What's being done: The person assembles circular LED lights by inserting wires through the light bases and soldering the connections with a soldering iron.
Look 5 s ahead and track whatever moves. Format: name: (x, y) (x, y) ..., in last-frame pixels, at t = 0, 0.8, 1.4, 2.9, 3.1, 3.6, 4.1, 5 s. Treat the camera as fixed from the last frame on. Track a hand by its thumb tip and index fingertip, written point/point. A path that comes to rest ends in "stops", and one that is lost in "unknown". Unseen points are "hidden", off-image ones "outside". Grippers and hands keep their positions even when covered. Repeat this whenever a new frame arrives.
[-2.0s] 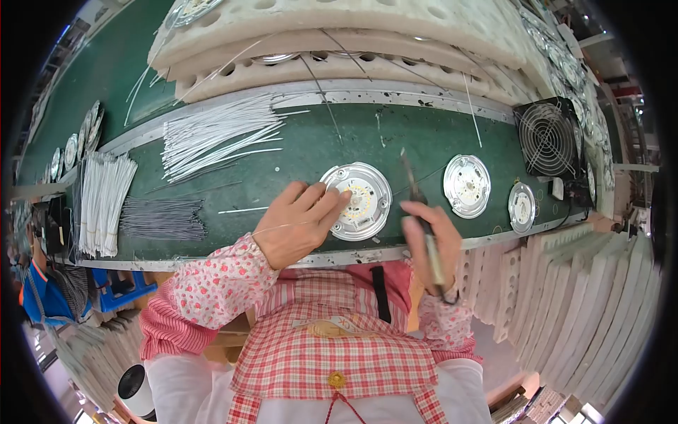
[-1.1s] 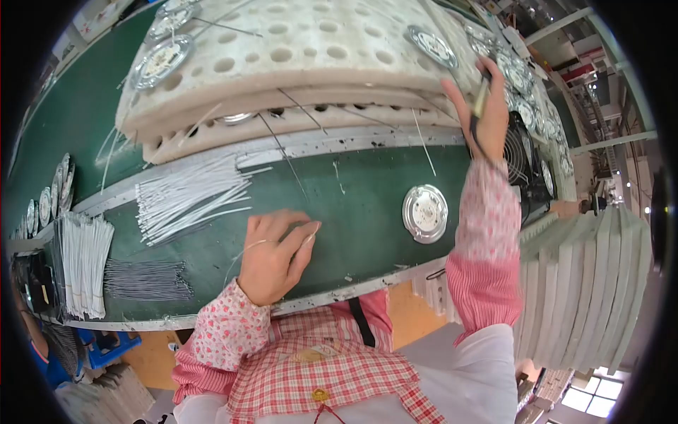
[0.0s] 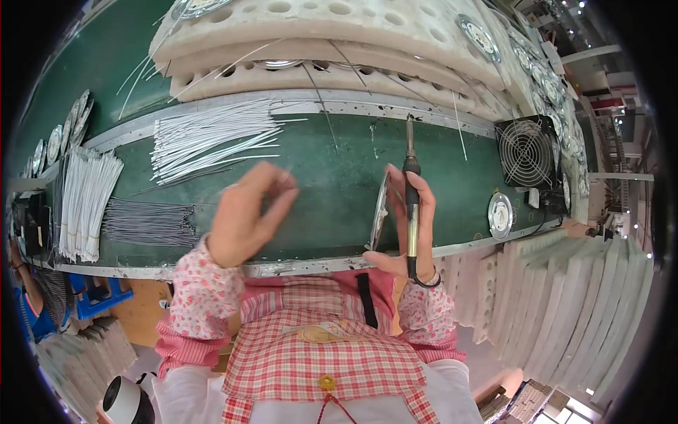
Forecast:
soldering iron: (412, 201) (390, 205) (375, 208) (414, 233) (416, 233) (413, 233) (386, 225) (420, 224)
thin solder wire: (238, 215) (284, 215) (275, 198) (259, 211) (266, 208) (268, 233) (240, 187) (311, 197)
round silver LED base: (379, 210) (366, 221) (347, 209) (350, 212) (350, 212) (347, 212) (357, 222) (385, 197)
gray lead wire: hidden (341, 218) hidden hidden hidden (237, 230) (263, 207) (317, 162)
left hand: (289, 195)/(287, 185) (343, 222)/(351, 212) (348, 209)/(331, 187) (330, 232)/(318, 243) (339, 224)/(332, 233) (317, 230)/(342, 208) (288, 181)/(291, 165) (368, 209)/(373, 203)
right hand: (358, 255)/(409, 173) (360, 274)/(383, 176) (329, 238)/(373, 183) (404, 227)/(397, 223) (402, 227)/(396, 222) (407, 225)/(399, 221) (345, 259)/(381, 203) (393, 212)/(407, 197)

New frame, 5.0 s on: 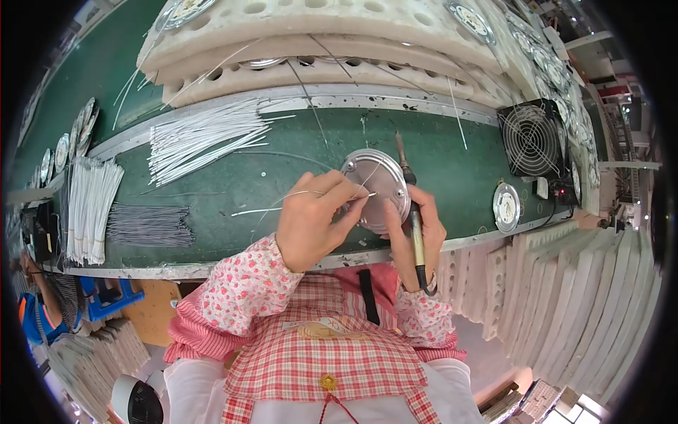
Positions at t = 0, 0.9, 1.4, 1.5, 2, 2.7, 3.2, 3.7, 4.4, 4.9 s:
soldering iron: (414, 217) (382, 199) (407, 236) (410, 246) (413, 240) (420, 241) (419, 212) (550, 50) (583, 91) (502, 284)
thin solder wire: (297, 193) (276, 189) (260, 203) (262, 201) (281, 204) (280, 226) hidden hidden hidden (395, 209)
round silver LED base: (376, 191) (349, 202) (351, 204) (351, 204) (351, 204) (352, 205) (386, 200) (508, 25) (470, 21) (470, 21)
stack of round silver LED bases: (85, 126) (85, 126) (85, 126) (85, 126) (85, 126) (85, 126) (85, 126) (87, 125) (167, 134) (450, 144)
gray lead wire: (302, 158) (332, 137) (348, 129) (348, 129) (348, 129) (347, 129) hidden hidden hidden hidden
white lead wire: (278, 209) (252, 231) (244, 217) (244, 217) (244, 217) (246, 218) (271, 237) hidden hidden hidden
left hand: (357, 203)/(361, 196) (348, 207)/(331, 199) (326, 222)/(319, 225) (326, 221)/(319, 223) (341, 217)/(336, 217) (319, 221)/(346, 196) (110, 119)/(87, 114) (87, 145)/(75, 121) (144, 160)/(132, 107) (432, 227)/(446, 189)
right hand: (385, 206)/(399, 190) (334, 230)/(380, 163) (386, 241)/(391, 224) (400, 239)/(396, 225) (403, 233)/(394, 226) (415, 234)/(405, 224) (375, 243)/(420, 174) (490, 47)/(548, 9) (563, 70)/(582, 47) (487, 267)/(501, 250)

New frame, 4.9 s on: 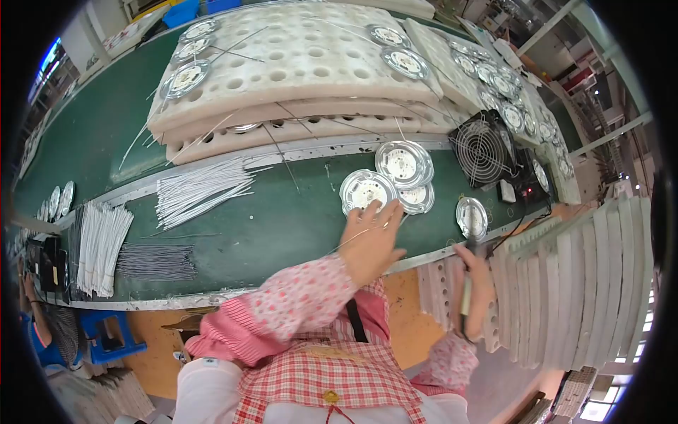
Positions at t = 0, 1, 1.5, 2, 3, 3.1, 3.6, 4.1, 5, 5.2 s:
soldering iron: (468, 278) (368, 221) (347, 216) (349, 222) (360, 237) (355, 237) (353, 213) (348, 210) (336, 220) (323, 223)
thin solder wire: (360, 233) (245, 224) (254, 232) (253, 234) (239, 234) (234, 233) (221, 235) (258, 232) (242, 238) (244, 237)
round silver LED base: (368, 194) (357, 233) (329, 239) (326, 245) (459, 220) stops
round silver LED base: hidden (342, 196) (342, 196) (342, 196) (349, 210) (333, 215) (323, 221) (328, 236) (310, 239) (304, 240)
gray lead wire: hidden (287, 230) (292, 238) (290, 242) (275, 233) (269, 232) (212, 245) (299, 237) hidden hidden
left hand: (395, 244)/(399, 209) (301, 233)/(301, 226) (309, 241)/(311, 231) (307, 247)/(309, 235) (284, 235)/(286, 229) (277, 234)/(279, 228) (267, 236)/(268, 230) (313, 240)/(314, 234) (300, 244)/(300, 237) (310, 238)/(295, 240)
right hand: (452, 267)/(458, 247) (349, 271)/(375, 188) (309, 289)/(343, 196) (307, 289)/(337, 207) (355, 248)/(349, 230) (357, 250)/(345, 235) (315, 254)/(344, 186) (336, 276)/(353, 190) (304, 276)/(316, 211) (297, 270)/(304, 215)

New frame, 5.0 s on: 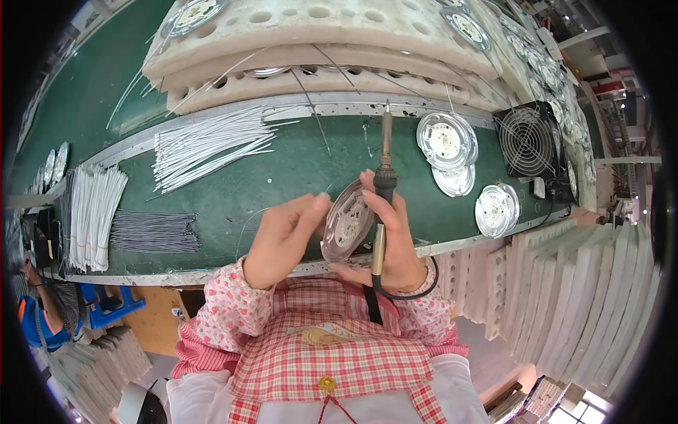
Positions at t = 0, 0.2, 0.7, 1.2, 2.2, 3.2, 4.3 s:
soldering iron: (382, 201) (365, 202) (408, 244) (397, 244) (413, 230) (416, 218) (383, 193)
thin solder wire: (260, 211) (261, 208) (249, 216) (256, 212) (264, 238) (283, 188) hidden
round silver LED base: (347, 220) (336, 218) (332, 209) (332, 209) (334, 207) (376, 192) (351, 204)
white lead wire: hidden hidden hidden hidden hidden (261, 203) (251, 240)
left hand: (332, 223)/(332, 213) (345, 216)/(324, 215) (303, 216)/(301, 217) (316, 227)/(311, 226) (303, 224)/(329, 201) (341, 200)/(341, 190) (354, 209)/(339, 203)
right hand: (333, 261)/(363, 190) (323, 251)/(347, 193) (382, 233)/(382, 216) (383, 238)/(374, 227) (390, 227)/(387, 208) (388, 205)/(400, 188) (333, 239)/(378, 168)

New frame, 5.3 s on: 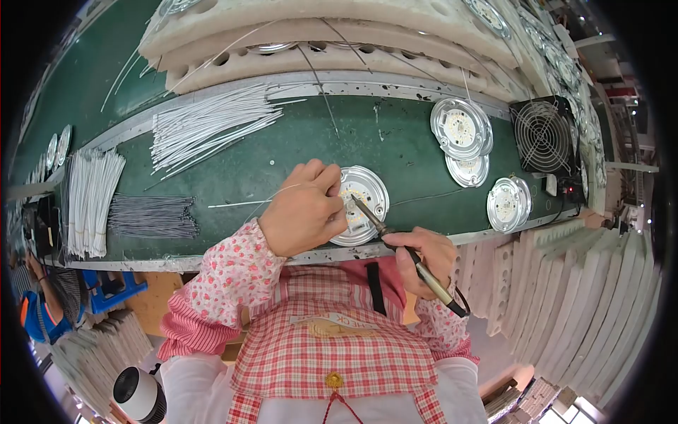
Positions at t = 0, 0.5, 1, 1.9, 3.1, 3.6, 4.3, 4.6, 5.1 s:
soldering iron: (408, 252) (411, 247) (397, 211) (517, 226) (487, 233) (476, 232) (421, 257) (423, 247) (418, 268)
thin solder wire: (288, 188) (283, 193) (279, 221) hidden (376, 196) (352, 225) (312, 238) (296, 212) (309, 206)
round silver LED base: (507, 205) (507, 205) (507, 205) (514, 205) (454, 246) (437, 232) (376, 194) stops
round silver LED base: (353, 206) (353, 206) (352, 202) outside outside stops
gray lead wire: (426, 197) (426, 197) (403, 100) outside outside outside hidden hidden hidden
white lead wire: (246, 204) (246, 204) (242, 206) hidden (120, 79) stops
left hand: (335, 215)/(326, 213) (332, 211)/(342, 196) (318, 223)/(345, 197) outside (430, 243)/(451, 222) (409, 239)/(432, 235) (348, 256)/(359, 243) (356, 240)/(347, 234) (370, 217)/(368, 221)
right hand: (399, 248)/(390, 237) (409, 237)/(397, 230) (359, 237)/(387, 190) (483, 221)/(528, 206) (501, 271)/(487, 225) (481, 250)/(477, 218) (398, 260)/(406, 243) (404, 252)/(410, 239) (416, 264)/(412, 247)

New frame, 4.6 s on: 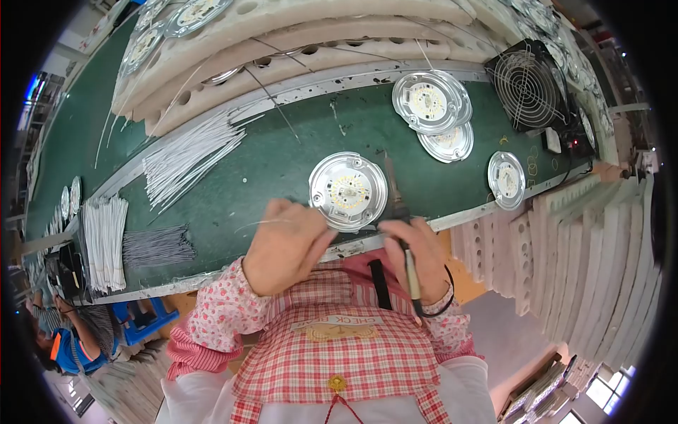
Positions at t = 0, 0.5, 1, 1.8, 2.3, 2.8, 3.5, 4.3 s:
soldering iron: (404, 235) (403, 258) (395, 254) (398, 220) (368, 191) (376, 192) (344, 173) (360, 193)
thin solder wire: (265, 222) (275, 214) (274, 212) (263, 181) (181, 145) (200, 161) (230, 185) (233, 193)
round silver LED base: (347, 191) (347, 191) (347, 191) (347, 185) (343, 188) (345, 196) (349, 200) (349, 209)
white lead wire: hidden hidden hidden hidden (226, 133) (239, 166) (257, 203) (268, 212)
left hand: (329, 239)/(317, 234) (340, 213)/(336, 218) (341, 209)/(337, 214) (339, 193)/(340, 186) (225, 139)/(220, 132) (256, 155)/(257, 145) (305, 206)/(310, 192) (311, 217)/(315, 202)
right hand: (385, 244)/(386, 229) (400, 254)/(393, 237) (387, 251)/(382, 233) (372, 222)/(387, 192) (327, 227)/(364, 153) (326, 244)/(375, 152) (352, 254)/(351, 148) (366, 270)/(350, 155)

